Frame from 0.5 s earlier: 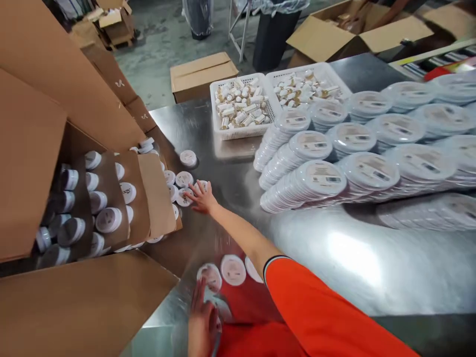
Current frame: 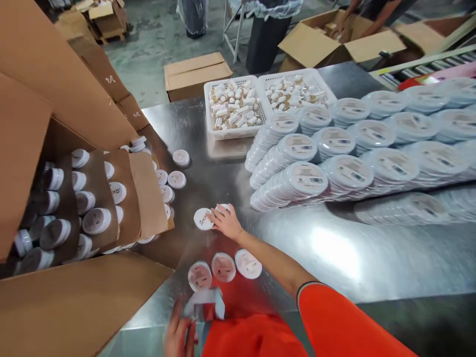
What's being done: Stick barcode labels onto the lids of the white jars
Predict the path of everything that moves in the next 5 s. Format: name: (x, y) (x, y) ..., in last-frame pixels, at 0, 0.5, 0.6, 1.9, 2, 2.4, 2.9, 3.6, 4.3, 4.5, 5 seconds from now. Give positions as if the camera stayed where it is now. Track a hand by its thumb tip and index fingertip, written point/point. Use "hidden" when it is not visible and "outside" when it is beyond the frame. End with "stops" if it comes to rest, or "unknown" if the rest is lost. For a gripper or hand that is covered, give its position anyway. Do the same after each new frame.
white round jar: (204, 218) (206, 203) (206, 203) (206, 203) (206, 203) (218, 219) (261, 237) (271, 263) stops
white round jar: (223, 212) (225, 210) (231, 209) (242, 222) (242, 222) (243, 218) (294, 243) (297, 265) (303, 267) (308, 269) (308, 269)
strip of barcode labels: (204, 304) (199, 301) (200, 301) hidden hidden (211, 321) (251, 316) (213, 353) (286, 352) outside (312, 328)
right hand: (211, 227)/(206, 217) (214, 198)/(217, 197) (211, 208)/(211, 195) (239, 230)/(233, 215) (237, 230)/(234, 213) (221, 234)/(214, 219) (267, 252)/(259, 236) (292, 275)/(289, 251) (290, 280)/(281, 257) (275, 276)/(266, 260) (319, 336)/(316, 331)

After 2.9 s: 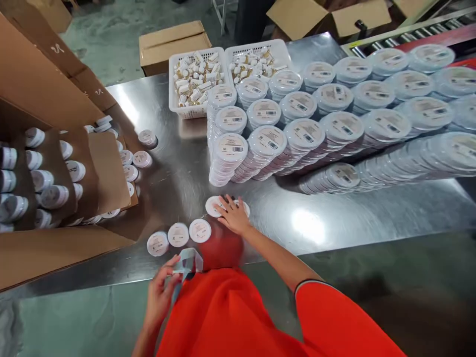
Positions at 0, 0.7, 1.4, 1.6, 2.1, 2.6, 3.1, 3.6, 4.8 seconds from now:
white round jar: (215, 206) (219, 227) stops
white round jar: (240, 209) (240, 226) stops
strip of barcode labels: (186, 263) (159, 292) (209, 284) (217, 291) (232, 267) (246, 264) (245, 265) (244, 263) (238, 253)
left hand: (178, 272)/(178, 280) (139, 310)/(138, 313) (205, 292)/(204, 296) (211, 292)/(210, 297) (232, 267)/(229, 277) (249, 263)/(242, 268) (246, 256)/(245, 260) (244, 253)/(245, 254) (238, 252)/(237, 251)
right hand: (219, 219)/(213, 206) (237, 235)/(237, 216) (233, 239)/(228, 222) (222, 236)/(216, 225) (234, 272)/(235, 270) (252, 263)/(250, 263) (254, 233)/(251, 237) (250, 230)/(247, 233) (240, 255)/(240, 250)

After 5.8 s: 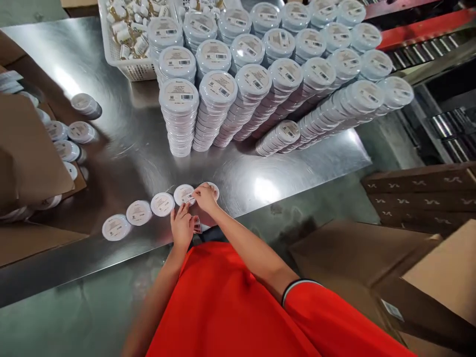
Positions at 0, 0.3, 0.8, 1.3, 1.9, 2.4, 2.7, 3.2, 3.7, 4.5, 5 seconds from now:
strip of barcode labels: (197, 224) (196, 223) (195, 223) (183, 218) (175, 222) (175, 229) (175, 229) (173, 228) (158, 231) (142, 245) (146, 241)
left hand: (194, 215)/(195, 223) (192, 215)/(194, 221) (192, 214)/(194, 221) (179, 218)/(182, 214) (171, 219)/(174, 229) (173, 222)/(175, 228) (172, 222)/(175, 226) (172, 221)/(175, 224) (149, 227)/(157, 223) (133, 231)/(132, 250) (142, 234)/(146, 236)
right hand: (193, 193)/(193, 198) (193, 193)/(193, 196) (194, 190)/(194, 191) (183, 220)/(182, 217) (176, 216)/(179, 218) (171, 202)/(171, 204) (171, 201)/(171, 203) (169, 201)/(172, 197) (159, 225)/(157, 220) (144, 219)/(146, 223) (147, 211)/(148, 214)

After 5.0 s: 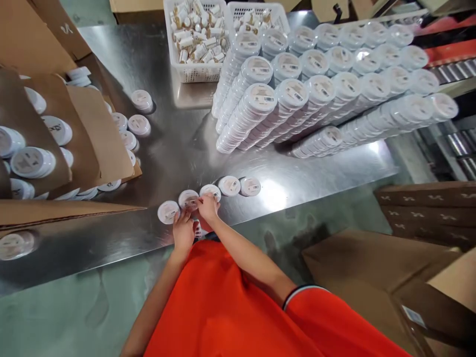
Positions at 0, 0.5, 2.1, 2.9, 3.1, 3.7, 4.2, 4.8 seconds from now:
strip of barcode labels: (197, 228) (197, 229) (189, 221) (180, 236) stops
left hand: (194, 222)/(196, 224) (193, 222)/(197, 225) (187, 220)/(190, 217) (172, 231)/(173, 246) (173, 233)/(175, 240) (176, 231)/(179, 231) stops
right hand: (197, 201)/(196, 204) (198, 201)/(197, 203) (191, 223)/(189, 219) (182, 222)/(182, 223) (181, 211)/(181, 212) (177, 209)/(177, 210) (174, 210)/(178, 208) (196, 201)/(196, 200)

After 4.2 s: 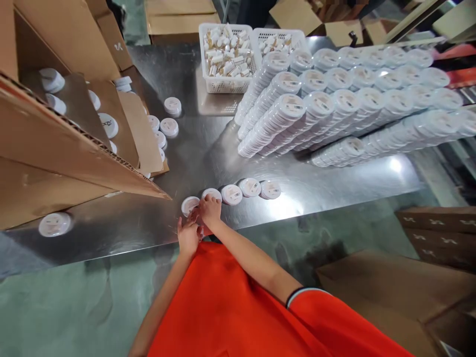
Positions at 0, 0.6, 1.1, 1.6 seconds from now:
white round jar: (270, 189) (270, 189) (270, 188) (252, 185)
strip of barcode labels: (200, 231) (200, 230) (201, 233) (204, 242)
left hand: (198, 226)/(202, 227) (199, 225)/(200, 229) (200, 228)/(198, 237) (201, 238)/(203, 246)
right hand: (197, 206)/(201, 205) (219, 199)/(218, 198) (268, 195)/(272, 186) (251, 195)/(251, 181)

